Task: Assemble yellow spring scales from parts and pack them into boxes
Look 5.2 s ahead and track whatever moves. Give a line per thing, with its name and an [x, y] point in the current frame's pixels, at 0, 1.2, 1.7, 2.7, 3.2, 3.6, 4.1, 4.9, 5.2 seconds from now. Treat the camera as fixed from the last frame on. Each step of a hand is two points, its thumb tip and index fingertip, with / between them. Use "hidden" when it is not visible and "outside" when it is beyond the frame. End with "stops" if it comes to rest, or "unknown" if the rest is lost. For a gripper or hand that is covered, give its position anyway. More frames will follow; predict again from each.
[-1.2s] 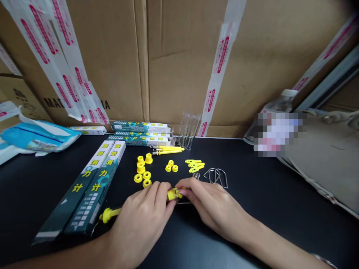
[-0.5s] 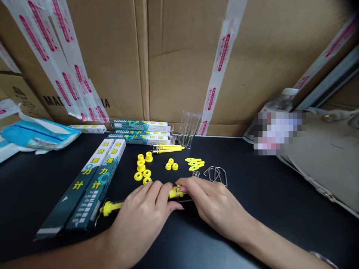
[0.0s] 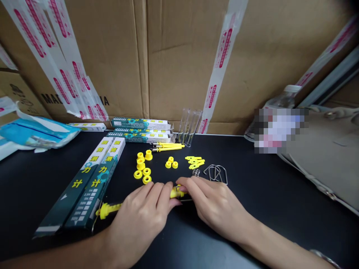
metal wire hanging loop: [187, 199] hidden hidden [186, 194] [187, 189] [185, 184] [185, 187] [182, 185] [181, 183]
left hand: [179, 197]/[172, 194] [163, 191]/[168, 195] [163, 193]/[169, 194] [168, 194]/[170, 200] [170, 190]/[171, 194] stops
right hand: [191, 188]/[180, 188] [186, 193]/[182, 202] [185, 195]/[178, 198] [194, 184]/[182, 189] [193, 176]/[186, 182] [190, 174]/[186, 179] [188, 176]/[182, 182] [190, 181]/[179, 188] [191, 179]/[181, 184]

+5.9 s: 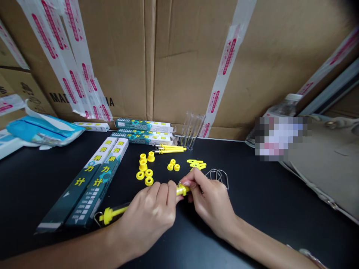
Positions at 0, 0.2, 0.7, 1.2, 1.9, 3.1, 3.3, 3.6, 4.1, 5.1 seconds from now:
yellow spring scale with clear tube: [145, 203] [144, 203] [144, 207] [146, 208] [151, 195] [152, 199] [152, 198] [153, 197] [164, 198] [180, 184]
metal wire hanging loop: [185, 187] [185, 187] [187, 192] [188, 197] [191, 190] [200, 196] [200, 191] [198, 184] [202, 182] [207, 158]
left hand: [174, 194]/[173, 188] [173, 193]/[173, 187] [181, 197]/[175, 198] [174, 201]/[172, 204] [180, 195]/[178, 186] [188, 202]/[179, 193] [186, 199]/[181, 187] [182, 194]/[183, 184] [174, 205]/[187, 191] [180, 189]/[180, 197]
right hand: [190, 180]/[184, 188] [189, 181]/[184, 191] [195, 185]/[185, 195] [190, 187]/[182, 195] [185, 174]/[181, 181] [185, 198]/[184, 192] [184, 194]/[184, 193] [187, 185]/[189, 194] [196, 175]/[197, 190] [214, 151]/[206, 145]

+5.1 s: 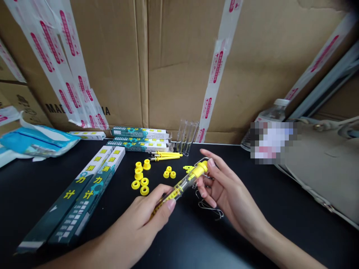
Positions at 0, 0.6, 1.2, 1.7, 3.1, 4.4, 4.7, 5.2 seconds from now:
yellow spring scale with clear tube: [175, 193] [176, 181] [168, 171] [174, 162] [168, 189] [168, 203] stops
metal wire hanging loop: [201, 165] [196, 166] [202, 171] [213, 162] [209, 188] [207, 205] stops
left hand: [175, 198]/[176, 206] [172, 196]/[168, 188] [136, 172]/[140, 164] [126, 165]/[128, 162] [127, 193]/[134, 187] [119, 210]/[119, 204] [119, 213]/[122, 203] [133, 181]/[122, 196]
right hand: [207, 159]/[200, 152] [208, 161]/[197, 155] [191, 181]/[190, 169] [204, 166]/[201, 158] [196, 197]/[196, 187] [206, 218]/[198, 197] [208, 218]/[199, 196] [195, 213]/[193, 192]

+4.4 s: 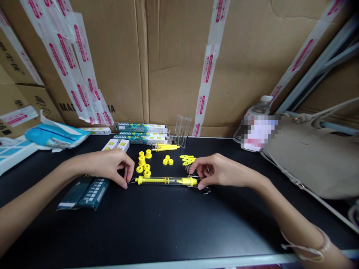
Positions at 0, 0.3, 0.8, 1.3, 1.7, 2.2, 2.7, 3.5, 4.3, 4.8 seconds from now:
yellow spring scale with clear tube: [167, 181] [166, 180] [164, 181] [163, 178] [167, 170] [174, 163] [177, 172] [187, 156] [207, 144] [205, 146]
metal wire hanging loop: [197, 182] [197, 181] [196, 181] [195, 171] [193, 163] [191, 152] [186, 158] [197, 145] [214, 133] [211, 134]
long white and teal product box: [141, 129] [141, 129] [141, 129] [141, 129] [141, 129] [141, 129] [141, 129] [143, 128] [135, 165] [155, 206]
left hand: [128, 187]/[127, 183] [128, 188]/[129, 182] [139, 164]/[130, 176] [148, 174]/[152, 171] [153, 178]/[151, 183] [162, 172]/[164, 175] [171, 182]/[174, 183] [149, 131]/[151, 124] [147, 162]/[172, 146] [156, 207]/[176, 176]
right hand: [196, 190]/[191, 177] [198, 190]/[192, 176] [187, 186]/[187, 173] [181, 183]/[178, 176] [187, 171]/[182, 163] [196, 149]/[190, 141] [184, 164]/[179, 158] [196, 146]/[190, 144] [216, 132]/[205, 130] [214, 132]/[205, 131]

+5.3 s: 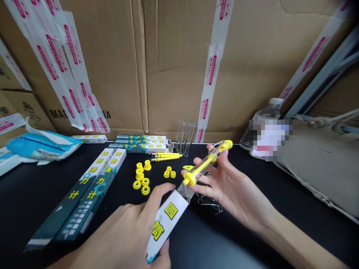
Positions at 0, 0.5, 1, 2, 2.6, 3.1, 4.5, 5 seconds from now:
yellow spring scale with clear tube: [207, 163] [212, 161] [208, 164] [182, 188] [182, 187] [182, 189] hidden hidden
metal wire hanging loop: [216, 149] [223, 145] [217, 148] [186, 176] [183, 181] hidden hidden hidden
long white and teal product box: [151, 242] [148, 240] [147, 234] [149, 237] [150, 236] [148, 235] [146, 232] [147, 232]
right hand: [216, 148]/[207, 146] [221, 150]/[208, 141] [216, 153]/[205, 152] [181, 195]/[176, 179] [187, 174]/[181, 191] [179, 188]/[173, 187] [175, 201]/[172, 199] [177, 200]/[184, 192]

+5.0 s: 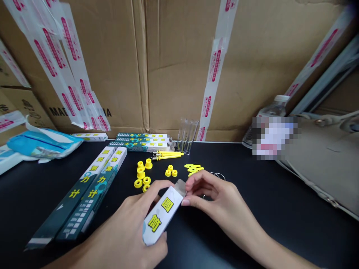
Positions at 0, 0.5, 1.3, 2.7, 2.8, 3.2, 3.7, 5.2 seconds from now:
left hand: [154, 230]/[172, 188] [154, 230]/[171, 188] [158, 235]/[170, 189] [157, 231]/[167, 196] [156, 232]/[167, 196] [158, 234]/[171, 199] [157, 234]/[168, 196] [159, 232]/[171, 195]
right hand: [179, 200]/[187, 192] [180, 194]/[180, 176] [179, 197]/[175, 182] [179, 192]/[171, 186] [178, 191]/[171, 186] [180, 195]/[172, 189] [180, 193]/[171, 191] [181, 194]/[173, 184]

